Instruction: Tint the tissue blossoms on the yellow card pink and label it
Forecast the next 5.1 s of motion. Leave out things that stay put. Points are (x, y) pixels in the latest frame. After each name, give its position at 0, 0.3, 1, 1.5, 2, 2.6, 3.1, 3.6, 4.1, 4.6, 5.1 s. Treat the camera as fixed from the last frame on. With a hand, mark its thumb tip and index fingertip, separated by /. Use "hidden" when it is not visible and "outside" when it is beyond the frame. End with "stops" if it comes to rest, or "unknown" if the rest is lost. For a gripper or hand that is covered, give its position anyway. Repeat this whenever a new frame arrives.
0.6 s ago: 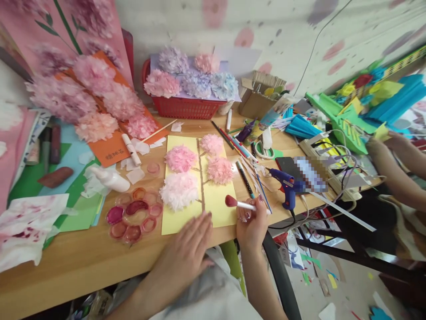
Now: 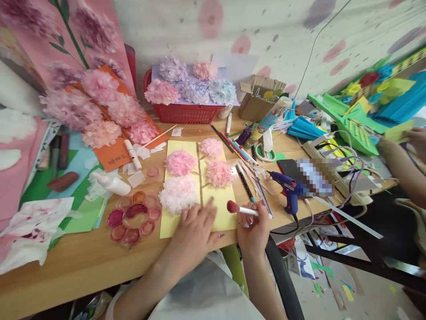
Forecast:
white-handled makeup brush: (246, 211) (290, 226) (288, 225) (218, 207) (209, 220) (176, 217) (175, 219) (197, 208) (214, 199) (214, 202) (182, 220)
left hand: (219, 233)/(220, 215) (227, 234)/(216, 205) (245, 256)/(235, 221) (193, 251)/(199, 235) (173, 263)/(178, 242) (174, 263)/(177, 243) (173, 262)/(180, 241) (189, 269)/(193, 244) (184, 262)/(194, 242) (182, 263)/(193, 243) (182, 265)/(187, 242)
right hand: (261, 200)/(257, 216) (308, 215)/(299, 230) (306, 214)/(300, 229) (220, 202)/(215, 209) (201, 202)/(199, 214) (176, 216)/(182, 224) (174, 219)/(181, 227) (192, 200)/(193, 210) (202, 194)/(202, 203) (201, 196)/(202, 204) (169, 210)/(186, 217)

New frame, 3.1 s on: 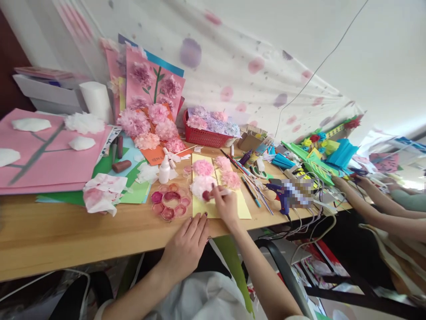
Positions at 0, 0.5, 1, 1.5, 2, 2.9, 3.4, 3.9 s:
white-handled makeup brush: (215, 194) (225, 194) (237, 187) (236, 190) (218, 197) (222, 190) (178, 187) (183, 183)
left hand: (204, 239)/(208, 224) (217, 245)/(220, 225) (212, 241)/(219, 226) (210, 241)/(219, 226) (212, 241)/(214, 225) (214, 244)/(215, 228) (179, 216)/(156, 182) (177, 213)/(158, 183)
right hand: (219, 189)/(216, 204) (224, 185)/(219, 198) (231, 181)/(225, 193) (229, 183)/(224, 195) (210, 188)/(220, 196) (204, 184)/(220, 194) (171, 186)/(182, 188) (177, 182)/(186, 185)

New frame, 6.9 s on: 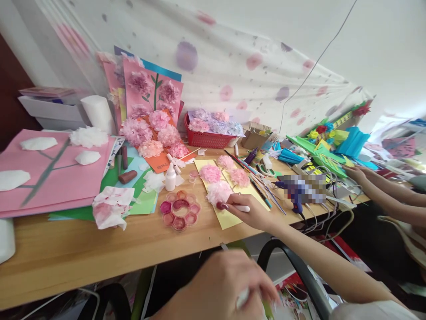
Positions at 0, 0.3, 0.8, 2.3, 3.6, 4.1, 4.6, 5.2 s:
white-handled makeup brush: (233, 207) (237, 202) (235, 176) (248, 200) (189, 188) (187, 193) (187, 195) (225, 169)
left hand: (261, 291)/(262, 279) (240, 244)/(237, 218) (232, 241)/(230, 217) (231, 239)/(235, 222) (189, 220)/(164, 191) (191, 221)/(165, 192) (192, 223)/(166, 193) (239, 239)/(237, 223)
right hand: (224, 206)/(231, 214) (231, 199)/(232, 204) (227, 168)/(234, 180) (241, 191)/(241, 202) (173, 184)/(190, 189) (184, 198)/(188, 195) (184, 203)/(184, 202) (215, 164)/(227, 174)

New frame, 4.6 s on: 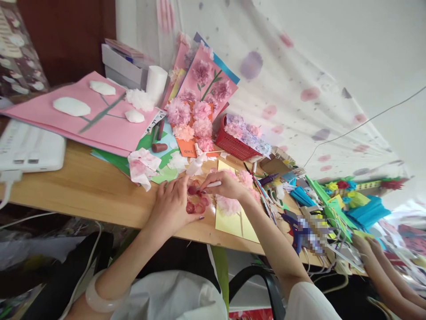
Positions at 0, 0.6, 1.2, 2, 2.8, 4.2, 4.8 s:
white-handled makeup brush: (206, 187) (246, 179) (230, 177) (231, 178) (228, 183) (233, 201) (234, 205)
left hand: (198, 213)/(190, 176) (235, 248)/(239, 232) (227, 248)/(234, 232) (229, 254)/(234, 233) (228, 248)/(234, 231) (228, 246)/(233, 232) (231, 243)/(231, 230)
right hand: (202, 192)/(201, 192) (239, 171)/(244, 184) (231, 168)/(232, 180) (227, 170)/(230, 182) (218, 177)/(226, 190) (226, 201)/(228, 204) (230, 208)/(227, 210)

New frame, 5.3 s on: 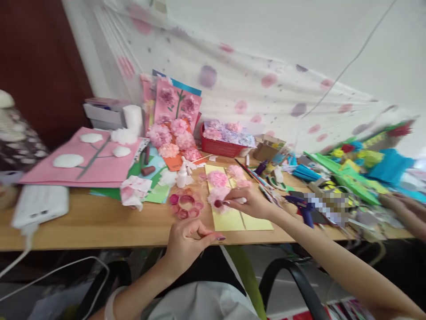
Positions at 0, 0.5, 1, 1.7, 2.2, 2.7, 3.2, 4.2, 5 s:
white-handled makeup brush: (230, 202) (248, 195) (251, 219) (256, 231) (252, 233) (255, 230) (279, 209) (271, 211) (263, 208)
pink-stained white wipe: (135, 191) (130, 188) (198, 226) (215, 223) (206, 242) (214, 233) (135, 203) (133, 191) (129, 201)
left hand: (215, 225)/(204, 240) (136, 199)/(124, 209) (201, 244)/(197, 230) (227, 234)/(212, 231) (220, 233)/(219, 228) (229, 232)/(224, 239) (154, 204)/(144, 219) (154, 201)/(142, 214) (180, 205)/(169, 209)
right hand: (225, 202)/(222, 205) (244, 200)/(236, 194) (242, 215)/(233, 210) (245, 236)/(248, 234) (234, 238)/(240, 243) (244, 224)/(244, 238) (303, 208)/(273, 201) (275, 204)/(264, 207) (270, 200)/(261, 207)

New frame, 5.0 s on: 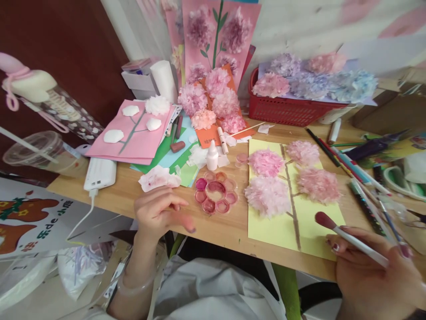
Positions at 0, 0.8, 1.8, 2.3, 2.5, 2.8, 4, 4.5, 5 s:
white-handled makeup brush: (359, 244) (323, 210) (225, 176) (225, 175) (225, 179) (228, 180) (226, 173) (221, 176) (272, 180)
left hand: (191, 217)/(186, 208) (279, 265)/(284, 245) (220, 211)/(200, 169) (220, 211)/(201, 170) (220, 211)/(201, 170) (220, 211)/(201, 171) (219, 211)/(202, 173) (218, 211)/(203, 172) (221, 214)/(213, 187)
right hand: (394, 240)/(355, 238) (314, 203)/(291, 211) (214, 173)/(224, 187) (216, 176)/(224, 179) (219, 181)/(226, 184) (220, 180)/(230, 186) (212, 176)/(221, 181) (210, 180)/(215, 183) (271, 162)/(276, 177)

